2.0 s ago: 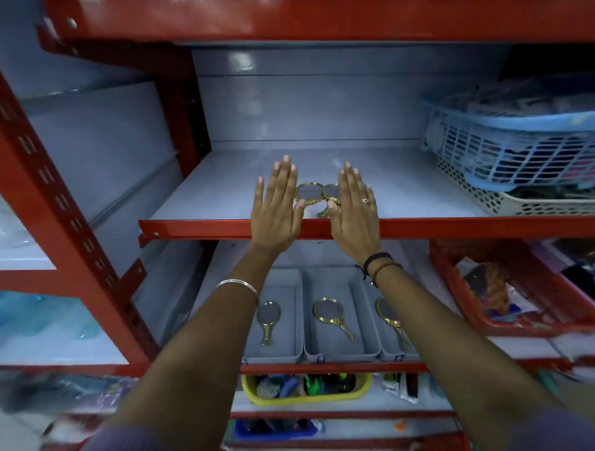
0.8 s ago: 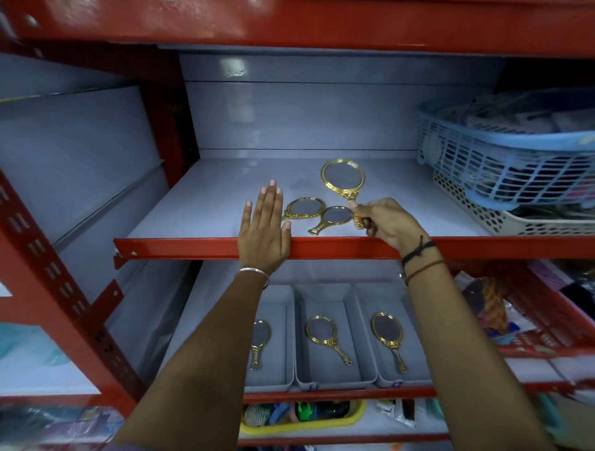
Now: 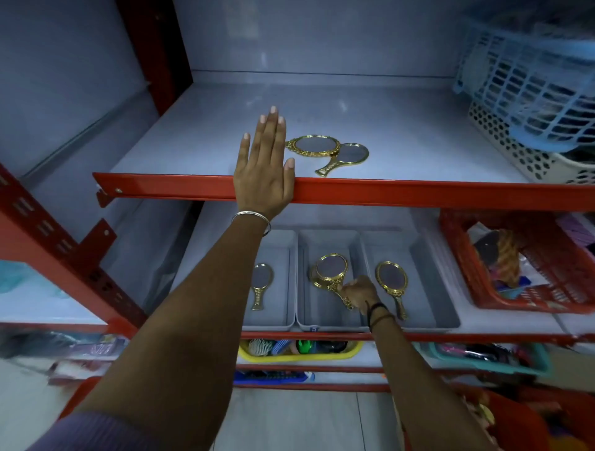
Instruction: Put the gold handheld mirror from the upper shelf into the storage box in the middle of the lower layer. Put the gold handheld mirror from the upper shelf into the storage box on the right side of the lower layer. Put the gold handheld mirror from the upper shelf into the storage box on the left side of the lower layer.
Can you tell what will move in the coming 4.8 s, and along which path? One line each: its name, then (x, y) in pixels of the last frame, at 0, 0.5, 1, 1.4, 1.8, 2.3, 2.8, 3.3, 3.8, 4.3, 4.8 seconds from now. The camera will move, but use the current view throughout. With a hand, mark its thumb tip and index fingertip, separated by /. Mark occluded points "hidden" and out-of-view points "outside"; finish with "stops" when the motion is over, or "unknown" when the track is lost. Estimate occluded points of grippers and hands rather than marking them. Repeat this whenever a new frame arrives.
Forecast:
small oval gold hand mirror: (347, 156) (347, 156) (347, 156) (324, 167) (348, 146) (336, 142) (273, 270) (260, 279) stops
left hand: (288, 155)/(274, 116) (287, 155)/(272, 117) (286, 157)/(272, 118) (286, 158)/(273, 120) (286, 160)/(274, 121) (281, 163)/(271, 123) (257, 160)/(246, 122) (256, 161)/(244, 122) stops
right hand: (339, 288)/(351, 293) (339, 292)/(341, 296) (342, 160)/(345, 174) (312, 161)/(336, 159) (346, 159)/(352, 158) (336, 176)/(340, 173) (275, 294)/(278, 293) (254, 294)/(261, 298) (268, 227)/(275, 233) (284, 142)/(275, 121) (317, 156)/(317, 146)

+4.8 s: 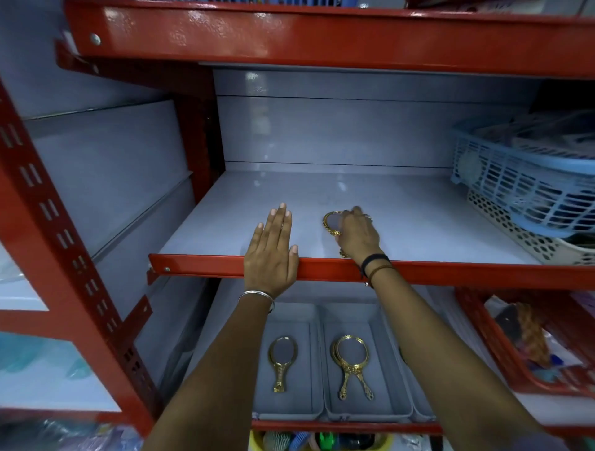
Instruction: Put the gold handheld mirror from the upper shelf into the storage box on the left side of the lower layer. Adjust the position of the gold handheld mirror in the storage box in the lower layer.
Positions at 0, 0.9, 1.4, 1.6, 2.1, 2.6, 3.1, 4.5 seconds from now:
ornate oval gold hand mirror: (335, 224) (396, 211) (428, 348) (427, 351) (421, 362) (427, 364) (416, 356) (418, 360)
left hand: (291, 246)/(283, 213) (342, 242)/(330, 209) (344, 248)/(332, 213) (343, 247)/(331, 214) (344, 246)/(330, 213) (438, 342)/(436, 320) (420, 374)/(394, 356) (420, 367)/(411, 364)
right hand: (344, 237)/(343, 228) (406, 238)/(404, 240) (438, 375)/(441, 376) (434, 371)/(436, 369) (429, 380)/(432, 393) (442, 378)/(445, 373) (435, 368)/(425, 362) (435, 369)/(427, 360)

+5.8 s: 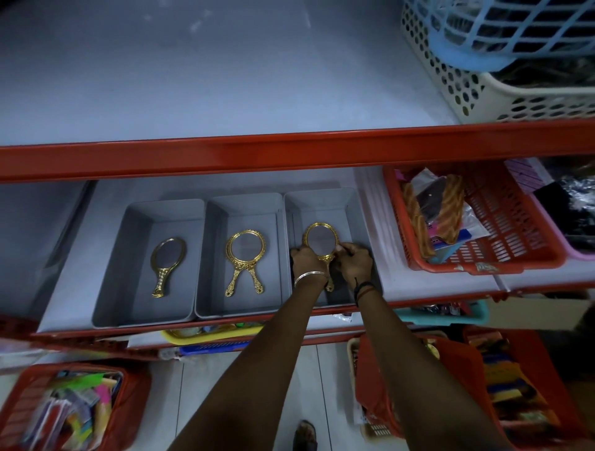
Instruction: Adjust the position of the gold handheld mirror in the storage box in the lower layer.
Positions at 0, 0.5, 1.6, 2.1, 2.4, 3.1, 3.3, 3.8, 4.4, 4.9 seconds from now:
left hand: (315, 256)/(309, 252) (233, 256)/(233, 249) (235, 270)/(230, 270) (234, 271)/(233, 272) (233, 271)/(235, 274) (236, 276)/(240, 279) (234, 276)/(234, 275) (140, 251)/(151, 248) (132, 271)/(143, 264) (135, 271)/(144, 266)
right hand: (336, 249)/(333, 249) (286, 234)/(287, 237) (252, 286)/(247, 285) (256, 280)/(247, 279) (254, 275)/(244, 276) (254, 277)/(245, 278) (254, 278)/(246, 279) (183, 253)/(185, 254) (174, 270)/(178, 264) (165, 271)/(169, 267)

